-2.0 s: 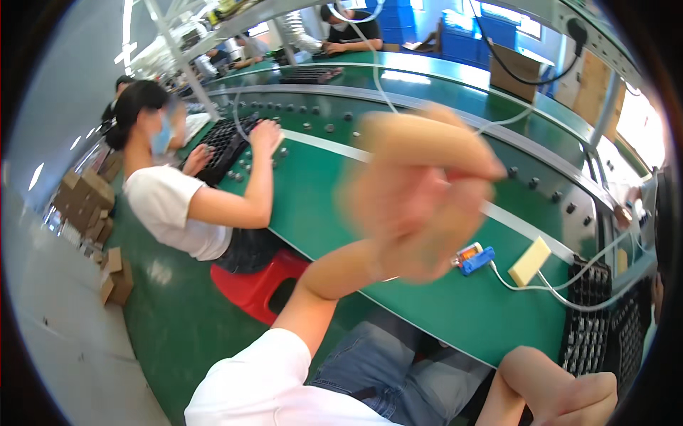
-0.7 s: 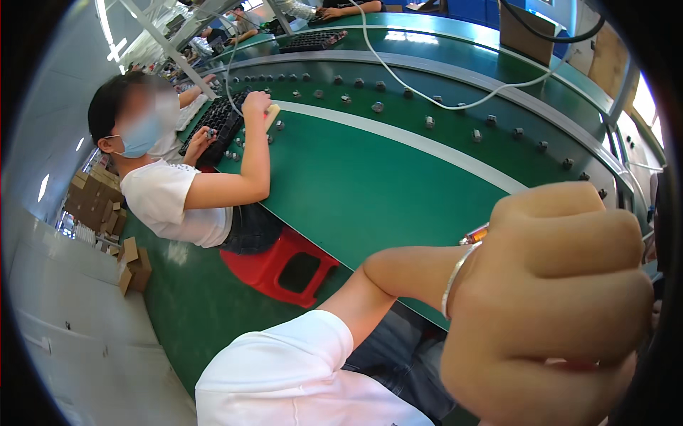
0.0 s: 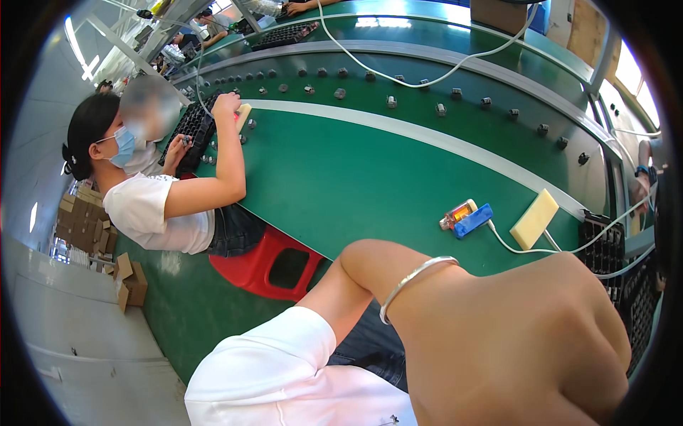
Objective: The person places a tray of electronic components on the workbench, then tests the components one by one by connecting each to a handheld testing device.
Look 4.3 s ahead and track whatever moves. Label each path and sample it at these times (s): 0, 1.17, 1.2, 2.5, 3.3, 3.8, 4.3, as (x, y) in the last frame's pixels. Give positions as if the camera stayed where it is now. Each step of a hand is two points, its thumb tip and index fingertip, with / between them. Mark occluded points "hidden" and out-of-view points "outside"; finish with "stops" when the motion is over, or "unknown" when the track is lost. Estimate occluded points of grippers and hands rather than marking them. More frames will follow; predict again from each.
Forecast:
blue and orange handheld tester: (467, 218) (467, 218) (467, 218) (470, 236) (473, 233) (467, 234) (548, 209)
left hand: outside outside outside/(529, 423) (312, 119)/(302, 105) (275, 116)/(258, 117) (333, 103)/(329, 105) (506, 177)/(520, 181)

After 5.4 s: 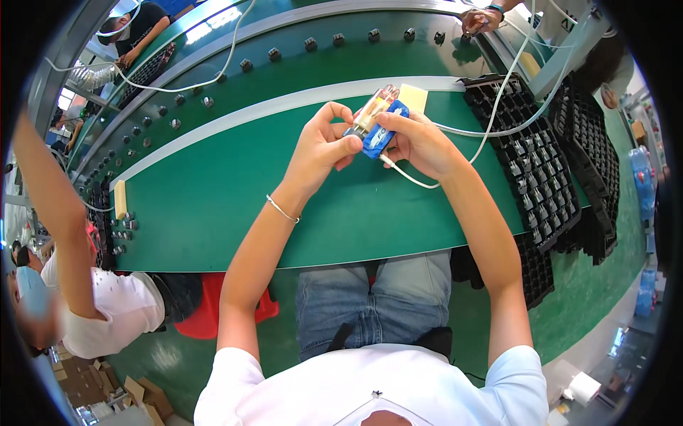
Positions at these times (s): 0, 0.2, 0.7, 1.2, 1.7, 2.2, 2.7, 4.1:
blue and orange handheld tester: (379, 121) (391, 111) (425, 101) (422, 102) (422, 103) (418, 96) (411, 95) (422, 84)
small gray plug component: (351, 132) (363, 126) (408, 115) (412, 116) hidden hidden hidden hidden
small gray plug component: hidden hidden hidden hidden hidden hidden (126, 224) (345, 119)
left hand: (367, 139)/(351, 125) (369, 137)/(355, 126) (384, 154)/(378, 158) (387, 165)/(382, 166) (345, 158)/(342, 157) (134, 215)/(124, 217) (136, 216)/(133, 222) (344, 106)/(355, 101)
right hand: (379, 115)/(364, 117) (391, 111)/(379, 102) (408, 112)/(425, 96) (409, 116)/(425, 102) (410, 111)/(422, 88) (404, 107)/(418, 84) (401, 108)/(416, 90) (406, 91)/(414, 77)

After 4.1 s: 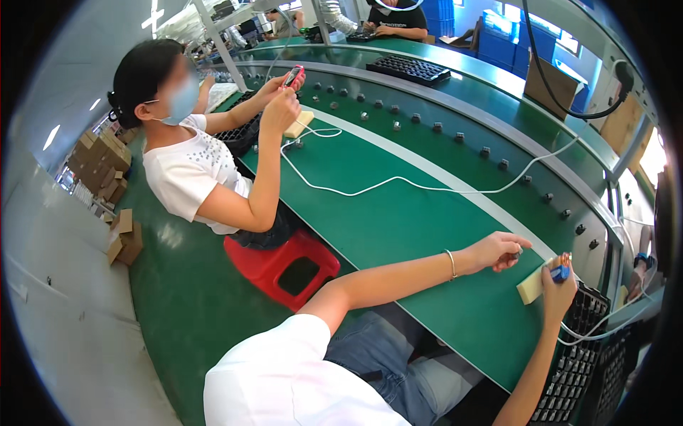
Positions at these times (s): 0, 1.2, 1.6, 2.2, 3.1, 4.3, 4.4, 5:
blue and orange handheld tester: (560, 269) (541, 264) (538, 269) (556, 283) (553, 278) (557, 285) (560, 293) (555, 281)
small gray plug component: (513, 256) (533, 262) (536, 270) (551, 286) (548, 282) (540, 281) (541, 282) (550, 284)
left hand: (521, 248)/(526, 250) (521, 263)/(517, 255) (523, 270)/(517, 262) (504, 305)/(503, 298) (499, 318)/(503, 305) (308, 144)/(296, 141) (317, 145)/(308, 141) (338, 187)/(352, 193)
right hand: (549, 266)/(559, 260) (547, 255)/(536, 249) (538, 267)/(528, 260) (545, 283)/(556, 282) (542, 281)/(555, 277) (547, 283)/(557, 279) (549, 287)/(559, 283) (542, 283)/(555, 277)

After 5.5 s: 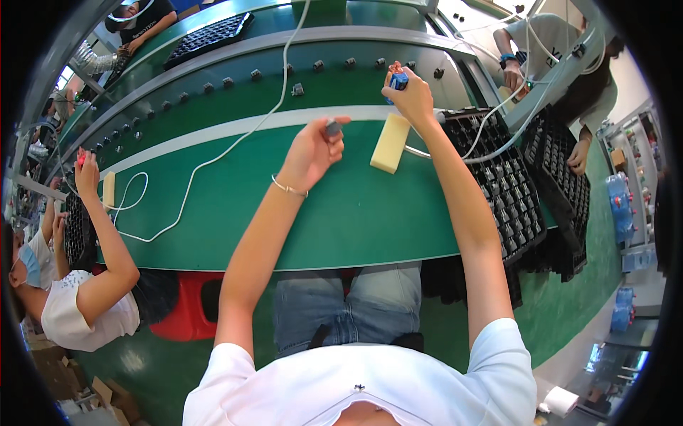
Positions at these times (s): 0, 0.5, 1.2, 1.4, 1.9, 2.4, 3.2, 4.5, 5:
blue and orange handheld tester: (397, 79) (384, 78) (387, 127) (386, 128) (395, 128) (413, 131) (413, 131) (417, 103) (395, 139)
small gray plug component: (333, 129) (335, 125) (360, 134) (362, 137) (371, 137) (398, 139) (399, 140) (343, 93) (343, 93)
left hand: (331, 119)/(347, 121) (341, 130)/(337, 127) (362, 142)/(351, 136) (365, 145)/(352, 138) (370, 146)/(363, 138) (383, 179)/(381, 176) (392, 200)/(388, 190) (231, 122)/(232, 133) (115, 190)/(112, 193)
right hand: (386, 91)/(397, 79) (373, 87)/(381, 81) (377, 126)/(374, 119) (377, 127)/(373, 123) (395, 130)/(387, 124) (402, 141)/(413, 128) (402, 143)/(412, 129) (399, 103)/(403, 82) (381, 139)/(382, 116)

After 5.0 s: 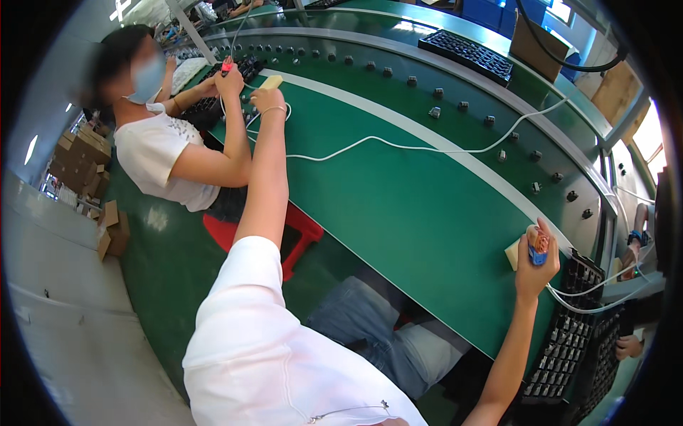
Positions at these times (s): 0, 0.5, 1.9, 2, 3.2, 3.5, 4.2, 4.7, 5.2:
blue and orange handheld tester: (537, 246) (535, 243) (545, 246) (545, 245) (556, 248) (558, 248) (559, 247) (561, 207) (558, 183)
small gray plug component: hidden hidden (514, 232) (515, 233) (534, 243) (535, 243) (536, 241) (540, 224) (543, 208)
left hand: (272, 94)/(268, 93) (254, 94)/(252, 95) (517, 238)/(512, 228) (517, 240)/(512, 230) (497, 290)/(499, 282) (494, 296)/(499, 285) (494, 296)/(500, 283) (492, 297)/(497, 285) (500, 291)/(500, 280)
right hand: (528, 238)/(541, 221) (525, 235)/(537, 217) (540, 233)/(530, 227) (540, 233)/(530, 228) (540, 248)/(552, 243) (539, 249)/(552, 242) (538, 248)/(552, 239) (545, 210)/(557, 204) (545, 186)/(555, 182)

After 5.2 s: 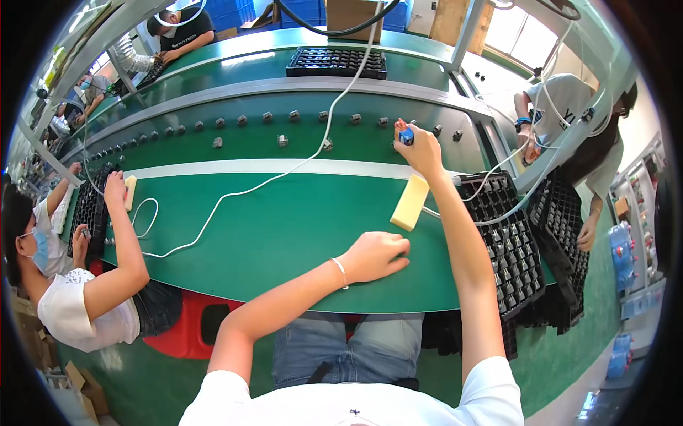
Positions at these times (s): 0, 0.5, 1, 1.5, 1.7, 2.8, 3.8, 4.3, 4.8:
blue and orange handheld tester: (404, 133) (441, 188) (419, 195) (424, 194) (426, 192) (418, 268) stops
black tray of components: (336, 63) (359, 67) (352, 74) (358, 71) (358, 71) (359, 85) (371, 84) (381, 73) (309, 186)
small gray plug component: (404, 162) (399, 148) (399, 148) (399, 148) (399, 148) (399, 148) (399, 148) (399, 148) hidden
left hand: (405, 258)/(399, 250) (374, 96)/(360, 81) (361, 77)/(360, 71) (361, 64)/(363, 63) (354, 68)/(356, 67) (332, 80)/(317, 73) (311, 82)/(309, 83) (301, 76)/(299, 73) (234, 186)/(234, 178)
right hand: (397, 142)/(406, 132) (420, 189)/(429, 170) (407, 196)/(410, 181) (410, 193)/(415, 178) (410, 192)/(417, 175) (377, 156)/(390, 134) (414, 86)/(412, 95) (443, 84)/(442, 76) (409, 178)/(408, 144)

